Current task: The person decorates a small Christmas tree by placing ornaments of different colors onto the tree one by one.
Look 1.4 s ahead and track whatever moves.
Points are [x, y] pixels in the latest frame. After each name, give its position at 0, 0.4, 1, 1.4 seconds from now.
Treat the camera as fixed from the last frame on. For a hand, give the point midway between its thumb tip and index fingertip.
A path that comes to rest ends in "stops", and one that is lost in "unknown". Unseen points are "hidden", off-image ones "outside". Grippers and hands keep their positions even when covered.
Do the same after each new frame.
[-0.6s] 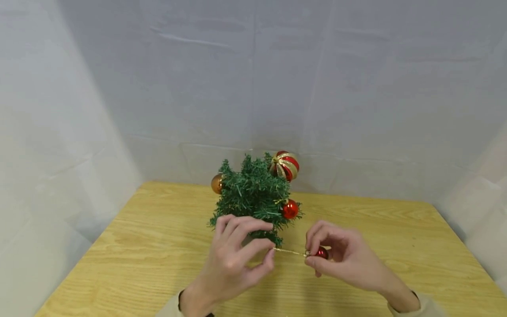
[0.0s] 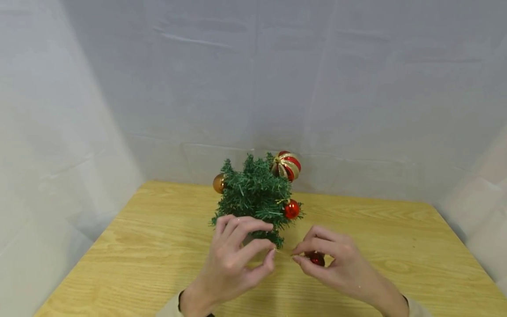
small shiny red ball ornament: [316, 259] [286, 256] [269, 236] [265, 222]
left hand: [265, 244] [262, 242] [248, 218] [239, 202]
right hand: [288, 255] [287, 245] [277, 222] [270, 206]

